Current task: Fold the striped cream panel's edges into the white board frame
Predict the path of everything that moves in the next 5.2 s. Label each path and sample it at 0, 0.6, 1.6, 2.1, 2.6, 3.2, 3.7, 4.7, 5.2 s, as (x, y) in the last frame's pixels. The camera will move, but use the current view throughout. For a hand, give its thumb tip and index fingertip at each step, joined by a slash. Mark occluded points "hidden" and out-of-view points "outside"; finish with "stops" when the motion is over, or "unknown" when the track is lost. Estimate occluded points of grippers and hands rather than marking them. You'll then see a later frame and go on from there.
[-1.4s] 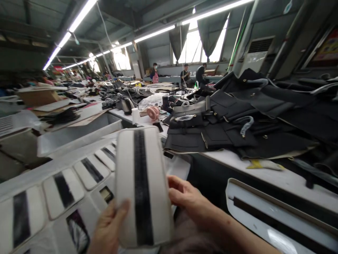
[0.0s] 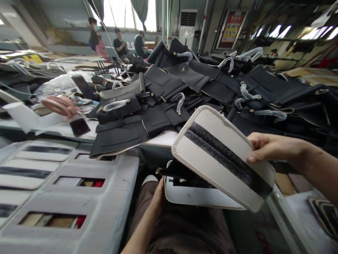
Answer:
black bag shell with white slotted board frame: (198, 190) (199, 187) hidden hidden hidden (211, 180) (215, 183) stops
cream panel with black stripe: (224, 158) (228, 169) (203, 180) (206, 178) (209, 178) (211, 179) (215, 181) stops
right hand: (250, 157)/(243, 166) (239, 165)/(239, 169) (189, 192)/(177, 181) (178, 189)/(171, 175) (178, 188)/(171, 175) (178, 187)/(172, 175) (178, 189)/(175, 174) stops

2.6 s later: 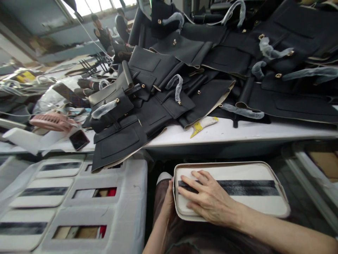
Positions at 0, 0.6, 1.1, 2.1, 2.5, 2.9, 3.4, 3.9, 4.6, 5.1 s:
black bag shell with white slotted board frame: hidden (233, 190) (239, 192) (240, 190) (240, 190) (239, 189) (232, 189) (222, 195) (228, 189) (236, 183)
cream panel with black stripe: (230, 188) (233, 188) (238, 189) (239, 188) (240, 188) (239, 186) (232, 187) (222, 191) (227, 189) (232, 184)
right hand: (190, 204)/(179, 188) (190, 203)/(181, 187) (190, 206)/(183, 185) (191, 204)/(184, 186) (190, 204)/(184, 184) (189, 202)/(183, 182) (188, 203)/(181, 181) (189, 214)/(181, 175) unknown

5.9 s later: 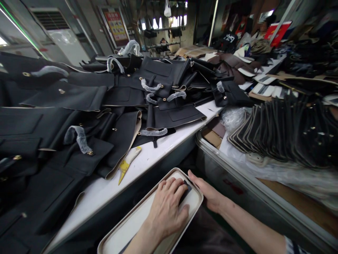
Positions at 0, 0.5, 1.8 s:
black bag shell with white slotted board frame: (151, 217) (148, 219) (142, 228)
cream panel with black stripe: (151, 219) (148, 222) (141, 232)
left hand: (187, 207)/(190, 191) (187, 209)/(188, 192) (179, 211)/(183, 196)
right hand: (188, 175)/(180, 184) (187, 182)/(183, 178) (184, 187)/(185, 193)

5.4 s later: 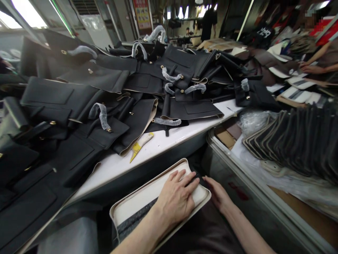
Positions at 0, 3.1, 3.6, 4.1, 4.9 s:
black bag shell with white slotted board frame: (160, 205) (167, 178) (162, 199) (162, 207) (156, 212)
cream panel with black stripe: (160, 206) (180, 180) (159, 200) (160, 203) (155, 208)
left hand: (194, 197)/(202, 181) (173, 179)/(178, 168) (175, 182)/(175, 169) (123, 202)/(126, 198) (125, 203)/(130, 198)

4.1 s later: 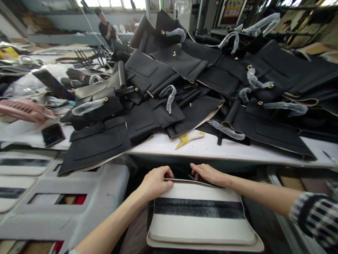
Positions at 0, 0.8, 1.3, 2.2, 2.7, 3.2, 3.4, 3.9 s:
black bag shell with white slotted board frame: (201, 214) (195, 215) (190, 217) (190, 213) (186, 210) (188, 212) stops
cream panel with black stripe: (200, 209) (194, 209) (191, 212) (192, 210) (188, 209) (190, 211) stops
left hand: (168, 183)/(171, 180) (169, 184)/(172, 182) (167, 187)/(170, 183) (157, 176)/(163, 180) unknown
right hand: (190, 163)/(193, 177) (185, 167)/(190, 180) (173, 168)/(179, 180) (167, 169)/(173, 181) (165, 172)/(172, 182) (168, 172)/(171, 178) (169, 171)/(171, 177) (161, 181)/(165, 188)

